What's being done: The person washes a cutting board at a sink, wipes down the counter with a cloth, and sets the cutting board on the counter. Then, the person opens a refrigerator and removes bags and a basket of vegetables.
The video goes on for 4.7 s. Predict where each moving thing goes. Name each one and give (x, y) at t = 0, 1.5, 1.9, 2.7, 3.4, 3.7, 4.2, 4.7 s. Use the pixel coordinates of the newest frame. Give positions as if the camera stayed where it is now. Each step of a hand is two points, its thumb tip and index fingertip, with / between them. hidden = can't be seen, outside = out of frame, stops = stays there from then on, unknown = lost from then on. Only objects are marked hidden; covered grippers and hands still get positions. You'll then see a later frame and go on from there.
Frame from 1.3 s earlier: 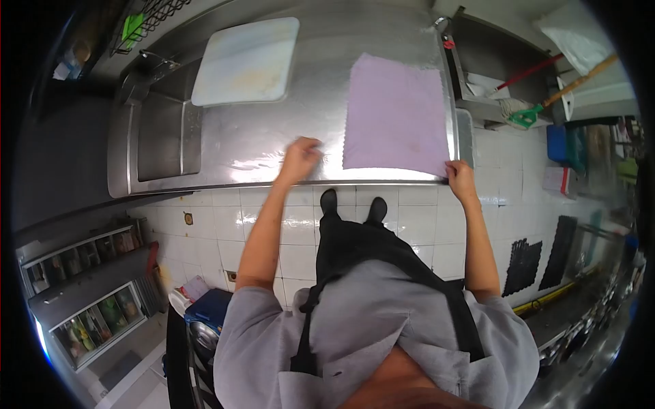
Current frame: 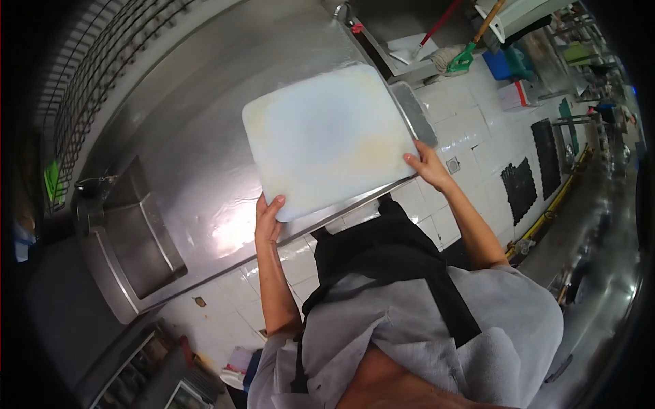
solid gray refrigerator door: hidden hidden (150, 390) (150, 390) (150, 390) (150, 390) (142, 395) outside
left hand: (283, 196)/(280, 183) (363, 142)/(333, 129) (355, 178)/(329, 161) (264, 363)/(258, 359) (288, 362)/(288, 360) (257, 382)/(258, 381) (201, 401)/(202, 398) outside
right hand: (405, 156)/(405, 142) (335, 8)/(340, 21) (379, 3)/outside (239, 305)/(232, 295) outside/(180, 408) outside outside/(141, 408) (130, 401)/(125, 402)

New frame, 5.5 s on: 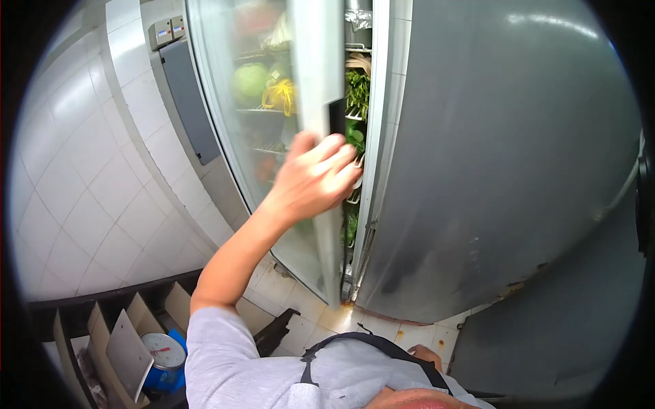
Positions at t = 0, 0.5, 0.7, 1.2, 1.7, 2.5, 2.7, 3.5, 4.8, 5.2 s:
glass refrigerator door: (276, 138) (155, 173) (147, 169) (152, 167) (155, 154) (153, 141) stops
bag of pale lemongrass stalks: (278, 33) (278, 33) (278, 33) (273, 23) (292, 2) (212, 199) (211, 204) (217, 209) (225, 210) (213, 161)
small clear bag of produce: hidden hidden hidden (262, 40) (262, 40) (262, 40) (283, 36) outside (288, 36) (288, 36)
left hand: (351, 172)/(340, 176) (149, 256)/(119, 249) (123, 252)/(98, 251) (106, 241)/(93, 240) (105, 227)/(93, 222) (196, 216)/(205, 192) (197, 221)/(206, 197) (205, 226)/(214, 201) (214, 225)/(219, 205) (200, 188)/(208, 169)
right hand: (404, 358)/(407, 350) (348, 286)/(344, 277) (283, 156)/(281, 134) (269, 28)/(274, 11) outside (268, 40)/(269, 32) (278, 43)/(286, 36) outside (239, 38)/(243, 27) (223, 199)/(205, 175)

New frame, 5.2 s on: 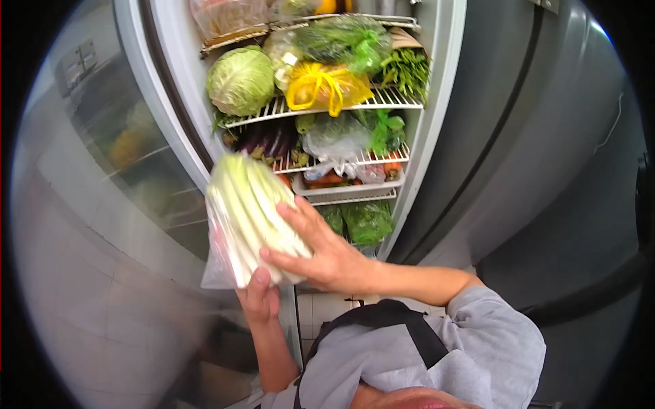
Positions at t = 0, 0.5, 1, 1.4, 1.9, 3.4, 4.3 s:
white plastic basket of vegetables: (346, 184) (346, 184) (346, 184) (346, 184) (346, 184) (348, 200) (335, 202)
clear bag of red chilies: (369, 173) (369, 173) (369, 173) (369, 173) (369, 173) (372, 181) (357, 188)

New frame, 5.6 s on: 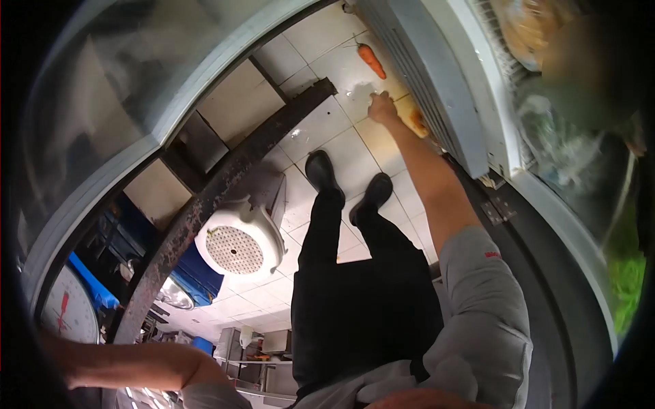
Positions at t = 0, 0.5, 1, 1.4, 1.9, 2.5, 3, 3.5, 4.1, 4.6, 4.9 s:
large orange carrot: (372, 60) (366, 74) (378, 253) hidden hidden hidden hidden hidden hidden hidden hidden
right hand: (371, 108)/(372, 98) (350, 97)/(356, 87) (388, 267)/(376, 251) unknown

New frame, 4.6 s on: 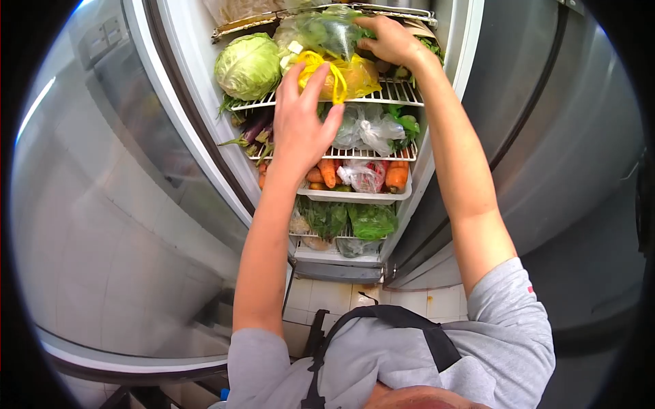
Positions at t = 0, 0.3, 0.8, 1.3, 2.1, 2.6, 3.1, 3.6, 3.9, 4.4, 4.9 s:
green-tinted bag of herbs: (330, 33) (338, 33) (407, 75) (447, 110) (340, 36) (335, 37) (341, 41) hidden hidden hidden hidden
yellow plastic bag of produce: (343, 77) (343, 76) (326, 69) (291, 75) (291, 75) (291, 75) (291, 75) hidden hidden hidden hidden
left hand: (333, 108)/(323, 73) (335, 93)/(324, 72) (333, 95)/(319, 74) (348, 120)/(315, 82) (303, 49)/(286, 29) (251, 87)/(215, 61) (271, 69)/(254, 45) unknown
right hand: (360, 44)/(354, 20) (369, 33)/(360, 18) (458, 79)/(448, 70) (493, 121)/(482, 105) (375, 47)/(361, 37) (379, 41)/(369, 31) (378, 38)/(368, 24) unknown

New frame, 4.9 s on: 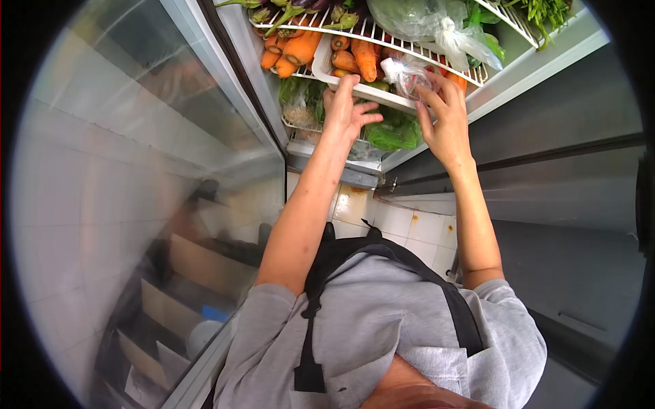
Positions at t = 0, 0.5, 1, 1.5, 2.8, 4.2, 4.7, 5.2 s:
white plastic basket of vegetables: (387, 74) (380, 109) (374, 109) (378, 109) (381, 121) (379, 121) (385, 112) (384, 113)
large orange carrot: (364, 58) (354, 110) (352, 110) (359, 108) (360, 129) (352, 121) (364, 108) (359, 111)
clear bag of red chilies: (407, 77) (400, 130) (403, 134) (401, 137) (500, 120) (396, 131) (398, 144) (394, 148)
left hand: (358, 77)/(350, 85) (340, 148)/(346, 137) (337, 155)/(343, 143) (338, 166)/(341, 151) (345, 164)/(347, 147) (344, 163)/(342, 147) stops
right hand: (421, 103)/(419, 88) (408, 158)/(416, 133) (415, 153)/(431, 124) (429, 146)/(431, 125) (508, 117)/(492, 99) (425, 154)/(416, 125) (437, 151)/(433, 129) (425, 153)/(431, 138)

